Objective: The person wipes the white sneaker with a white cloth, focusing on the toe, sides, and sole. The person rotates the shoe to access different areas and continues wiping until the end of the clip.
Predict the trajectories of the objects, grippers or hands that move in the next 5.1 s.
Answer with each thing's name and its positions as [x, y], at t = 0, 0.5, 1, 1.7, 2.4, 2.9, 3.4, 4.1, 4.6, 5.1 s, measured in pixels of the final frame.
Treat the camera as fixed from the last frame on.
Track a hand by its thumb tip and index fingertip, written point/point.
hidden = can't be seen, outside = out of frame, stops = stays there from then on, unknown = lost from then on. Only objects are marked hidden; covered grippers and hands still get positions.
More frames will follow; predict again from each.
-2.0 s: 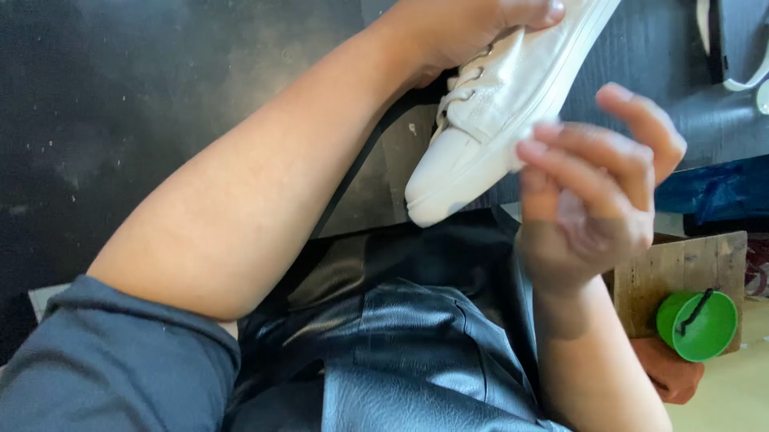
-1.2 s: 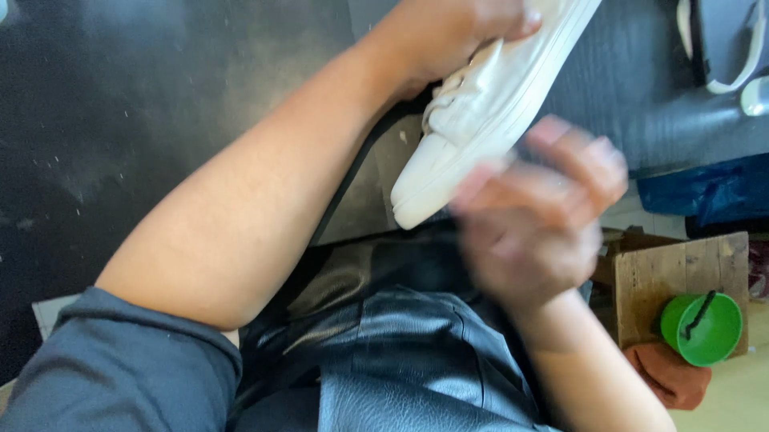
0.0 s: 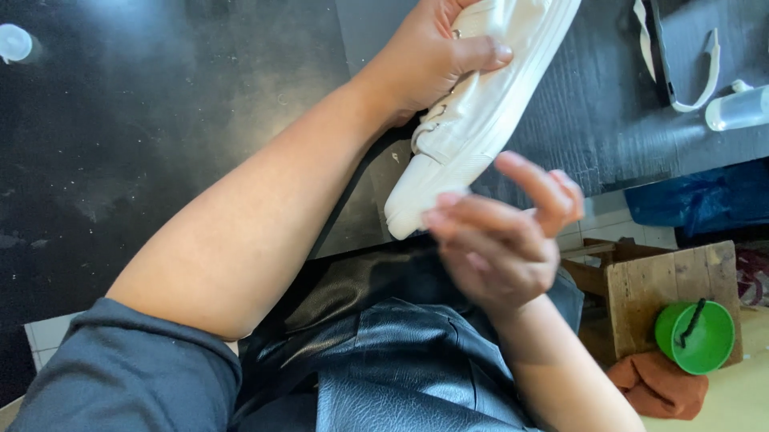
small white cloth wad: [445, 202] [497, 141] [417, 206] [446, 185] [494, 137] [434, 203] [482, 173] [415, 201] [468, 160] [438, 190]
left hand: [507, 55]/[518, 23] [512, 51]/[519, 25] [501, 55]/[517, 26] [504, 57]/[507, 34] [509, 54]/[510, 36] [506, 57]/[515, 26] [534, 59]/[523, 14] [523, 71]/[511, 34] [522, 69]/[513, 30] [519, 69]/[512, 21]
right hand: [452, 228]/[423, 225] [508, 150]/[498, 146] [416, 246]/[389, 236] [460, 201]/[440, 200] [499, 165]/[486, 157] [442, 223]/[425, 215] [495, 181]/[493, 177] [423, 228]/[395, 228] [461, 187]/[450, 180] [453, 191]/[434, 196]

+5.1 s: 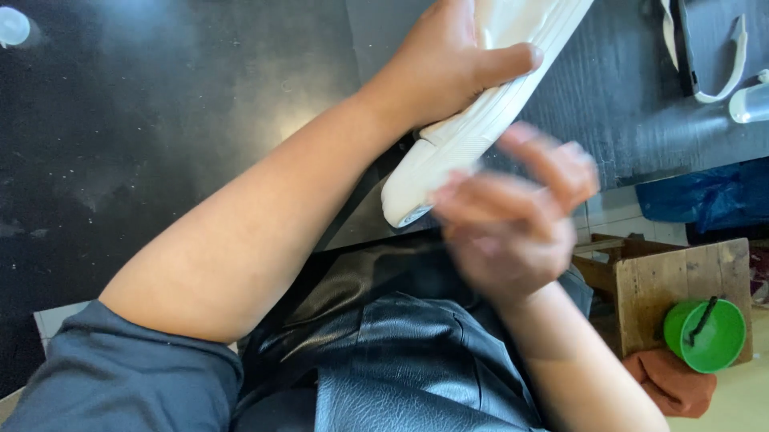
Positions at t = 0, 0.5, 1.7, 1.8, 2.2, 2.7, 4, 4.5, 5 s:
small white cloth wad: [449, 180] [482, 151] [427, 191] [495, 136] [489, 137] [419, 197] [481, 132] [426, 192] [434, 179]
left hand: [539, 49]/outside [542, 53]/[524, 23] [541, 54]/[519, 21] [541, 54]/[529, 29] [542, 49]/[542, 11] [540, 52]/[526, 25] [543, 49]/[539, 13] [541, 51]/[523, 12] [540, 48]/[534, 17]
right hand: [465, 182]/[445, 187] [484, 163]/[477, 166] [444, 195]/[438, 194] [492, 153]/[488, 152] [500, 159]/[483, 155] [435, 204]/[426, 196] [488, 149]/[482, 152] [446, 197]/[431, 199] [464, 175]/[451, 180]

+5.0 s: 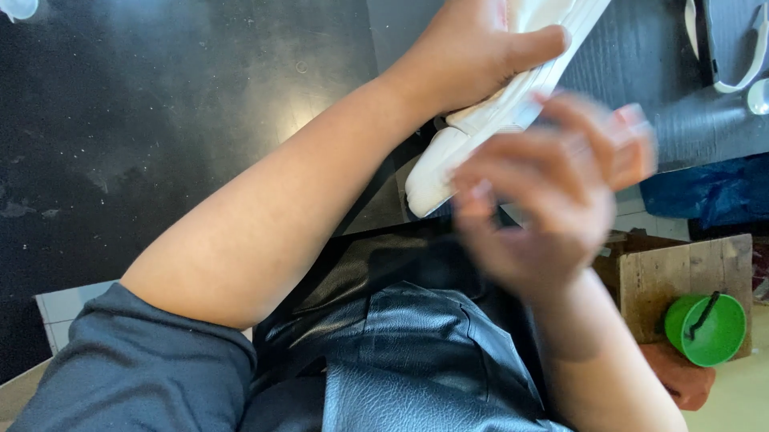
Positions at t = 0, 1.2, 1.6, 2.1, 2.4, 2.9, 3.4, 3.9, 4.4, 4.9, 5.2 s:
small white cloth wad: [457, 168] [508, 117] [513, 118] [438, 200] [471, 178] [468, 164] [526, 112] [443, 180] [506, 131] [533, 106] [526, 112]
left hand: [562, 40]/[556, 10] [564, 42]/outside [559, 45]/[550, 13] [560, 44]/[544, 6] [561, 42]/[547, 2] [559, 39]/[539, 20] [562, 39]/outside [557, 38]/outside [558, 40]/[544, 16] [564, 38]/outside [560, 37]/[554, 5]
right hand: [488, 165]/[474, 170] [519, 122]/[515, 132] [517, 133]/[516, 138] [449, 205]/[445, 202] [472, 187]/[463, 188] [483, 164]/[469, 164] [519, 134]/[517, 141] [465, 195]/[443, 190] [506, 143]/[500, 143] [528, 124]/[527, 127] [526, 130]/[518, 127]

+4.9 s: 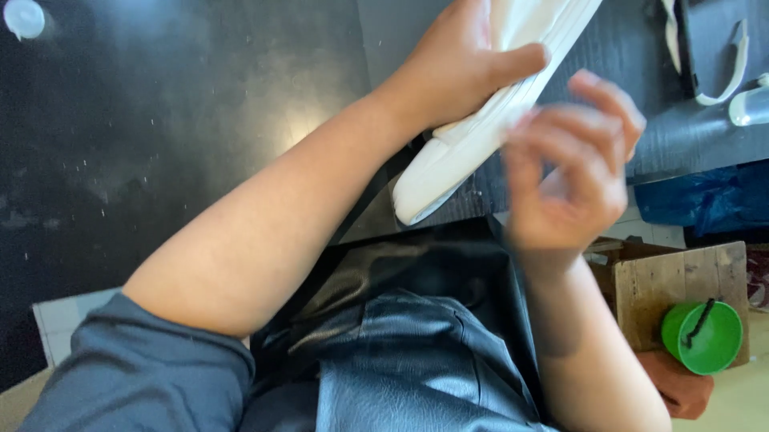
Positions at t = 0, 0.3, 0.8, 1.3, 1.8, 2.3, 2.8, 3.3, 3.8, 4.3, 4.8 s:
white low-top sneaker: [506, 94] [505, 99] [501, 100] [504, 100] [508, 95] [501, 99] [503, 96] [503, 93] [491, 98] [484, 94] [488, 101]
small white cloth wad: [511, 124] [505, 130] [417, 202] [458, 173] [509, 112] [437, 176] [464, 158] [520, 96] [496, 133] [443, 164] [454, 166]
left hand: [542, 59]/[527, 5] [538, 58]/[532, 28] [535, 60]/[520, 8] [537, 61]/[520, 29] [539, 60]/[531, 20] [533, 57]/[533, 23] [537, 59]/[522, 38] [539, 54]/[527, 28] [532, 51]/[497, 53] [527, 47]/[509, 32] [524, 54]/[491, 55]
right hand: [507, 141]/[507, 144] [505, 147]/[498, 143] [432, 216]/[410, 214] [473, 169]/[465, 176] [512, 126]/[507, 126] [459, 176]/[444, 183] [478, 162]/[477, 164] [526, 107]/[518, 111] [491, 147]/[484, 148] [464, 192]/[432, 183] [476, 167]/[456, 158]

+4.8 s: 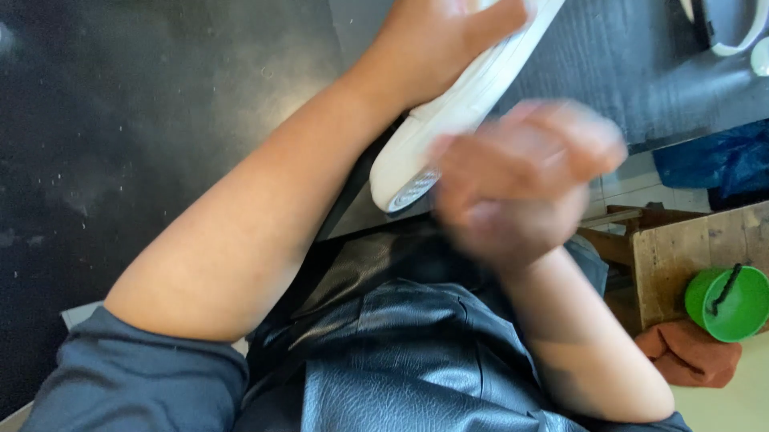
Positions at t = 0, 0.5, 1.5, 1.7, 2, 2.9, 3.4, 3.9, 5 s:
white low-top sneaker: [479, 67] [477, 60] [481, 59] [481, 60] [485, 46] [503, 83] [463, 117] [453, 104] [456, 108]
small white cloth wad: [437, 145] [480, 99] [471, 108] [423, 154] [515, 36] [447, 164] [486, 140] [534, 77] [544, 75]
left hand: [516, 9]/[479, 14] [516, 9]/outside [519, 5]/[482, 9] [521, 4]/outside outside outside/[526, 1] [536, 76]/[514, 54] [519, 47]/[504, 31] [521, 52]/[507, 38]
right hand: [461, 144]/[440, 136] [483, 120]/[470, 118] [486, 115]/[465, 118] [447, 151]/[427, 152] [516, 66]/[511, 61] [466, 184]/[440, 175] [492, 150]/[492, 147] [528, 92]/[523, 91] [529, 89]/[532, 93]

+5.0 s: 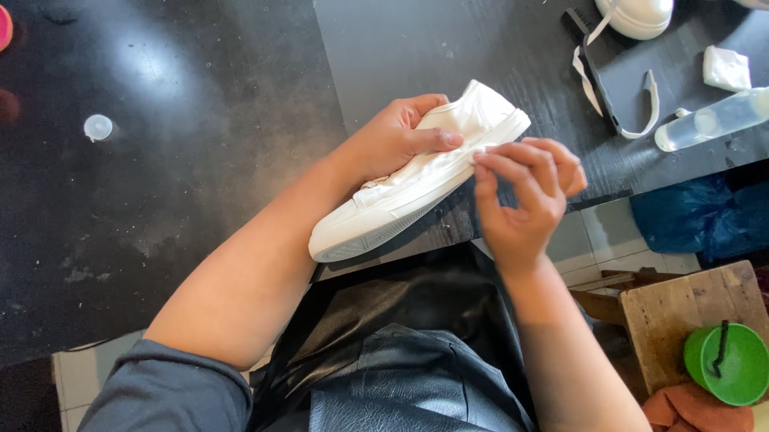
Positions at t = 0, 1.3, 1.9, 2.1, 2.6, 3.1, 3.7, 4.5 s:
small white cloth wad: [476, 155] [396, 208] [468, 166] [399, 207] [405, 195] [425, 190] [430, 184] [441, 175]
right hand: [468, 163]/[470, 165] [404, 211]/[404, 215] [460, 175]/[459, 175] [411, 208]/[408, 210] [418, 196]/[416, 198] [432, 196]/[427, 198] [433, 193]/[430, 196] [440, 182]/[438, 185]

